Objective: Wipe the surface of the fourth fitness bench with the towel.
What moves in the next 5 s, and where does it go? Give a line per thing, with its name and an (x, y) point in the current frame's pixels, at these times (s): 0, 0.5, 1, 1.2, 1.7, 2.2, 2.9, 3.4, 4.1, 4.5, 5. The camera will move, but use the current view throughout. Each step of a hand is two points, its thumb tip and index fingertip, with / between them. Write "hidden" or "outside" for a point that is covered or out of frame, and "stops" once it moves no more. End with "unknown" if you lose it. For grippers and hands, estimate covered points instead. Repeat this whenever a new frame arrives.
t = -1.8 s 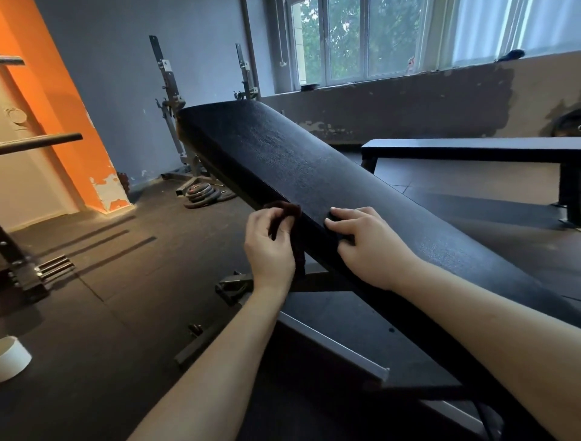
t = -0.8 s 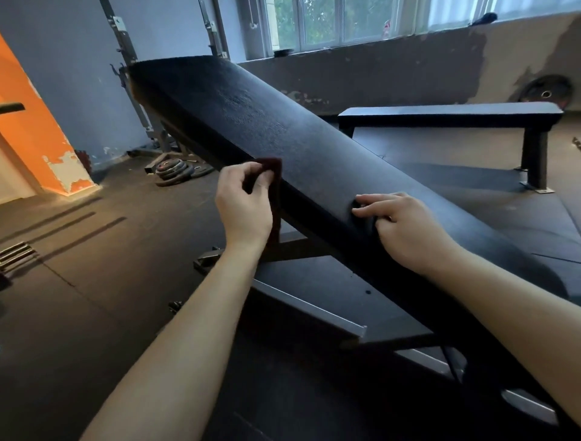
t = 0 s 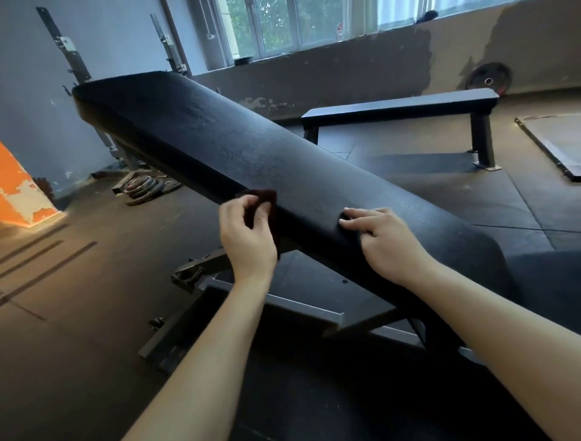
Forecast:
dark reddish-brown towel: (265, 206) (365, 276) (398, 213) (328, 243) (318, 239) (347, 256) (402, 287) (429, 299) (427, 299) (515, 341) (562, 349)
left hand: (266, 207)/(260, 203) (357, 243)/(356, 239) (296, 228)/(289, 208) (296, 226)/(285, 203) (296, 226)/(288, 203) (317, 239)/(295, 208) (374, 268)/(368, 250) (388, 279)/(377, 255) (402, 287)/(402, 270) (402, 288)/(417, 280) (538, 307)/(520, 261)
right hand: (368, 233)/(338, 219) (374, 242)/(358, 243) (386, 185)/(395, 179) (338, 265)/(334, 251) (323, 258)/(326, 246) (348, 271)/(355, 263) (406, 305)/(414, 297) (431, 320)/(442, 313) (430, 322)/(440, 314) (525, 360)/(535, 359) (575, 315)/(576, 312)

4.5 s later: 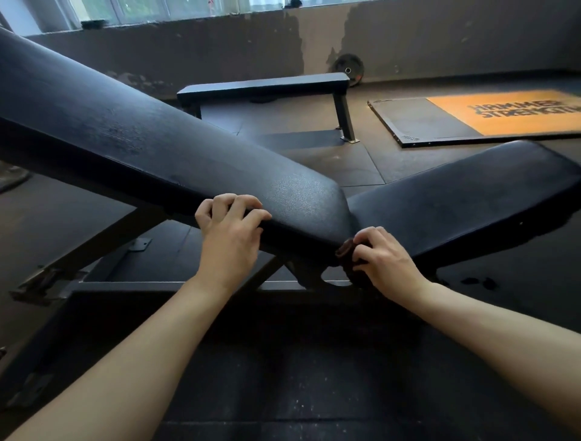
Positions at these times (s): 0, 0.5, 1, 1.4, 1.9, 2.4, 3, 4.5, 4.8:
dark reddish-brown towel: (347, 252) (362, 241) (367, 229) (391, 223) (512, 230) (560, 222) (552, 225) (490, 247) (546, 230)
left hand: (256, 226)/(266, 215) (343, 213)/(333, 182) (359, 202)/(352, 195) (384, 185)/(379, 183) (465, 195)/(466, 196) (477, 222)/(468, 207) (468, 232)/(462, 215) stops
right hand: (355, 265)/(358, 260) (366, 215)/(367, 212) (370, 193)/(371, 195) (394, 198)/(394, 189) (514, 203)/(528, 197) outside outside (510, 228)/(521, 231) (570, 200)/(579, 200)

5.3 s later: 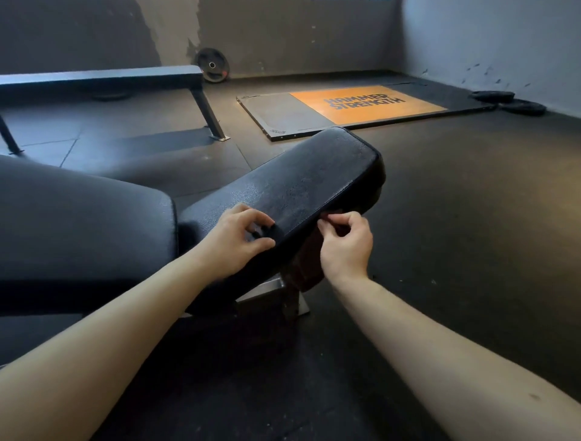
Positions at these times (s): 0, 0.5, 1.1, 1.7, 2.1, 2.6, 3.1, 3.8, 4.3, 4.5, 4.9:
dark reddish-brown towel: (307, 259) (301, 243) (255, 279) (230, 304) (189, 332) (284, 255) (249, 298) hidden outside outside outside
left hand: (274, 243)/(276, 227) (238, 267)/(234, 251) (227, 273)/(221, 261) (219, 279)/(216, 268) (217, 280)/(216, 268) (234, 268)/(231, 259) (244, 265)/(243, 251) unknown
right hand: (322, 220)/(328, 222) (319, 211)/(324, 215) (274, 248)/(279, 248) (247, 270)/(253, 271) (206, 307)/(211, 311) (304, 222)/(310, 224) (269, 286)/(272, 284) unknown

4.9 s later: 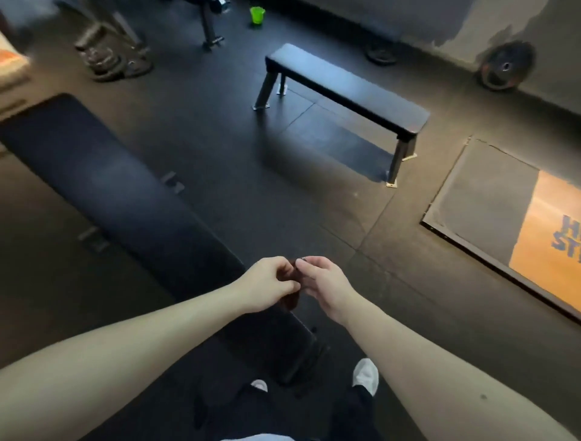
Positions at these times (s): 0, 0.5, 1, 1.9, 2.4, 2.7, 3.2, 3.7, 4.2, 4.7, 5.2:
dark reddish-brown towel: (292, 284) (312, 330) (360, 389) (306, 364) (301, 350) (307, 360) (305, 364) (313, 334) (312, 363) (320, 341) (319, 337)
left hand: (297, 284)/(290, 282) (301, 326)/(297, 327) (345, 389)/(341, 394) (295, 389)/(287, 387) (291, 391)/(287, 389) (292, 389)/(287, 388) (295, 385)/(287, 388) (299, 379)/(289, 380) (306, 367)/(301, 366) (316, 348)/(312, 345) (318, 340)/(311, 335)
right hand: (296, 263)/(298, 263) (295, 314)/(289, 320) (347, 382)/(334, 369) (313, 360)/(312, 368) (296, 387)/(294, 391) (314, 357)/(312, 363) (310, 362)/(309, 369) (307, 368)/(304, 374) (314, 361)/(310, 362) (319, 337)/(320, 337) (316, 331)/(314, 330)

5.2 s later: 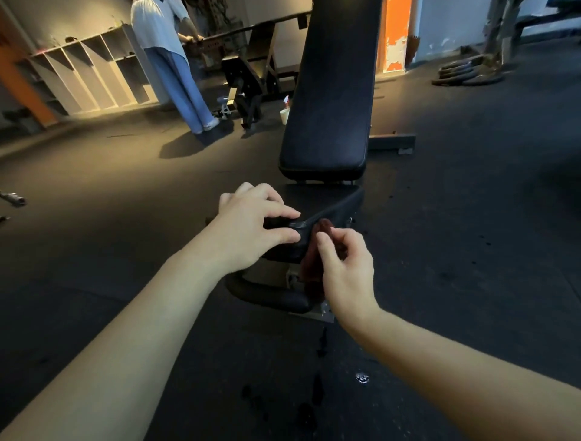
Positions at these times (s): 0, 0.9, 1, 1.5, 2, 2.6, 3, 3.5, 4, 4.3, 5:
dark reddish-brown towel: (314, 257) (338, 229) (341, 222) (342, 229) (344, 218) (348, 228) (361, 207) (361, 206) (350, 219) (357, 209) (340, 224)
left hand: (299, 227)/(302, 210) (323, 216)/(312, 202) (327, 221)/(315, 206) (327, 220)/(323, 207) (337, 213)/(332, 204) (342, 211)/(337, 200) (339, 210)/(336, 199) (340, 210)/(335, 199) (343, 209)/(335, 199) (335, 208)/(321, 206) (301, 213)/(293, 219)
right hand: (321, 234)/(321, 234) (341, 200)/(341, 198) (346, 202)/(345, 200) (347, 206)/(347, 201) (351, 209)/(351, 201) (356, 210)/(357, 203) (367, 195)/(366, 187) (366, 193)/(367, 189) (355, 204)/(354, 195) (359, 196)/(359, 192) (345, 207)/(346, 203)

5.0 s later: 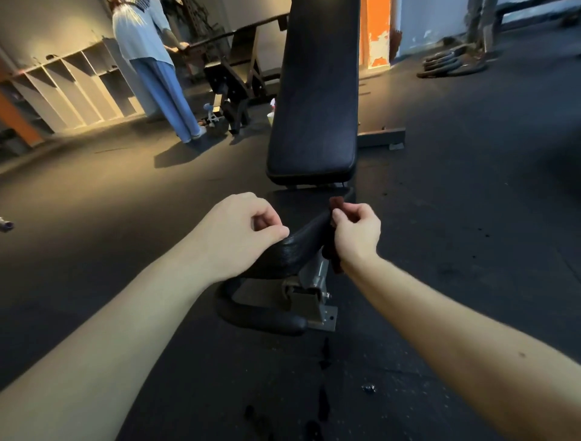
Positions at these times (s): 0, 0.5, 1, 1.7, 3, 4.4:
dark reddish-brown towel: (332, 232) (317, 152) hidden outside outside outside
left hand: (287, 228)/(280, 235) (284, 140)/(291, 121) unknown
right hand: (337, 213)/(337, 209) (328, 121)/(322, 116) unknown

